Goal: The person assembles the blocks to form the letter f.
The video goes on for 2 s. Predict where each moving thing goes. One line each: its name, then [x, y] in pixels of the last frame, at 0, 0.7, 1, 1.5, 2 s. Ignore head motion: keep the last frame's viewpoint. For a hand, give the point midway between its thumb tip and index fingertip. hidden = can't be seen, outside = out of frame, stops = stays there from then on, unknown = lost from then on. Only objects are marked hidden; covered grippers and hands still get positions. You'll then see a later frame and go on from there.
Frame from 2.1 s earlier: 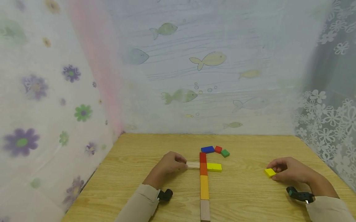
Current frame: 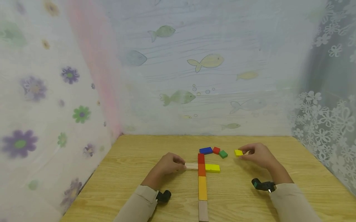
small yellow block: [239, 153] [232, 157] [230, 159] stops
right hand: [237, 153] [230, 158] [228, 160] stops

